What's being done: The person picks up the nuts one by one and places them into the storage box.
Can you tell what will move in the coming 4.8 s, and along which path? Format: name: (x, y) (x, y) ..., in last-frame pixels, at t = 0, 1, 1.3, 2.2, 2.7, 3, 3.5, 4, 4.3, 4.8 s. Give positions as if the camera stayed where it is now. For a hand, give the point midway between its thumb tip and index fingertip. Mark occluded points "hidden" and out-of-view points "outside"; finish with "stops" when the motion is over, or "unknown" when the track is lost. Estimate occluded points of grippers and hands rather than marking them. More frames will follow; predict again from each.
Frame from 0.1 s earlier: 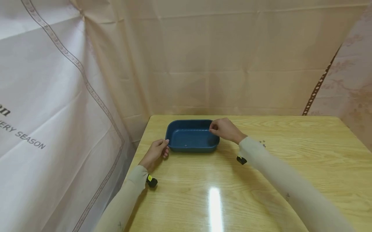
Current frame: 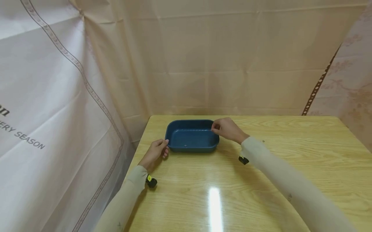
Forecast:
right hand: (212, 131) (233, 131) (239, 133) (256, 139) (259, 143) (260, 143) (258, 144) (256, 145) stops

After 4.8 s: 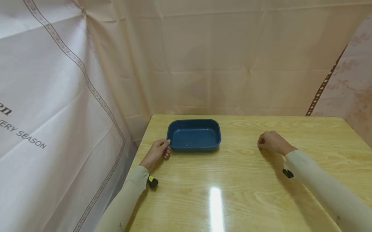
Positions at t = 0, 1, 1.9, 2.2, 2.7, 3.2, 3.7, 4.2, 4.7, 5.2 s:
small metal nut: hidden (260, 149) (260, 151) (260, 150) (259, 149) (256, 143) (253, 141) (248, 139) (245, 138) (240, 137)
right hand: (258, 146) (260, 147) (261, 147) (261, 146) (261, 144) (257, 141) (254, 140) (249, 138) (246, 137) (241, 135)

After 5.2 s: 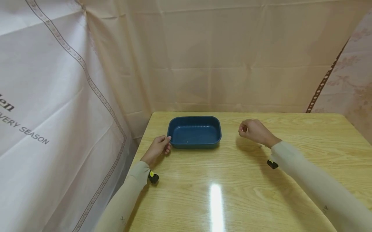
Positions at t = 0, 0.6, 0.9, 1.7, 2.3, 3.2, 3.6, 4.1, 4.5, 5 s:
small metal nut: (239, 134) (232, 133) (227, 131) (214, 133) (205, 136) (198, 139) (197, 139) (197, 140) (197, 140) (199, 142)
right hand: (241, 132) (233, 131) (228, 130) (214, 133) (205, 135) (198, 139) (197, 140) (197, 141) (197, 141) (199, 139)

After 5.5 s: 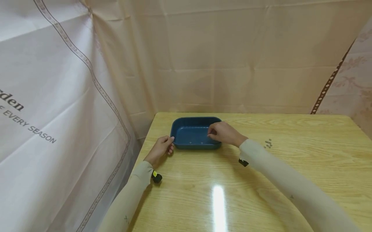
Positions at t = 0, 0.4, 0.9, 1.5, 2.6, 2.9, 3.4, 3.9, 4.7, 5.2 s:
right hand: (209, 136) (216, 132) (223, 132) (235, 133) (261, 140) (268, 145) (273, 147) stops

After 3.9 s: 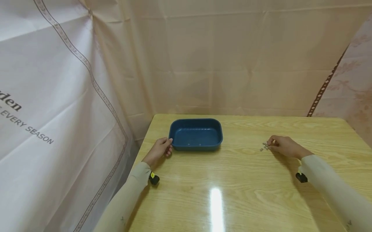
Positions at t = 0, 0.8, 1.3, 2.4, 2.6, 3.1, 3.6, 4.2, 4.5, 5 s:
small metal nut: (269, 147) (269, 149) (270, 150) (272, 149) (272, 149) (271, 146) (267, 142) (259, 138) (255, 138) (248, 137)
right hand: (268, 147) (268, 147) (271, 147) (274, 145) (274, 145) (273, 143) (269, 140) (261, 137) (256, 137) (248, 136)

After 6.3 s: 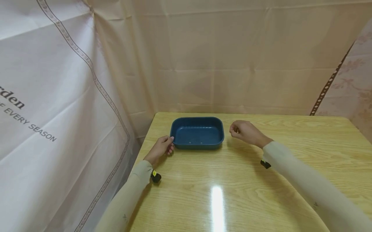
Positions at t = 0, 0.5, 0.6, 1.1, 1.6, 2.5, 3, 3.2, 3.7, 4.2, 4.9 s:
small metal nut: (231, 134) (223, 133) (221, 133) (214, 133) (207, 137) (207, 139) hidden hidden hidden hidden hidden
right hand: (232, 132) (223, 131) (222, 132) (214, 132) (207, 137) (207, 140) (208, 138) (211, 136) (221, 134) (233, 134) (254, 137)

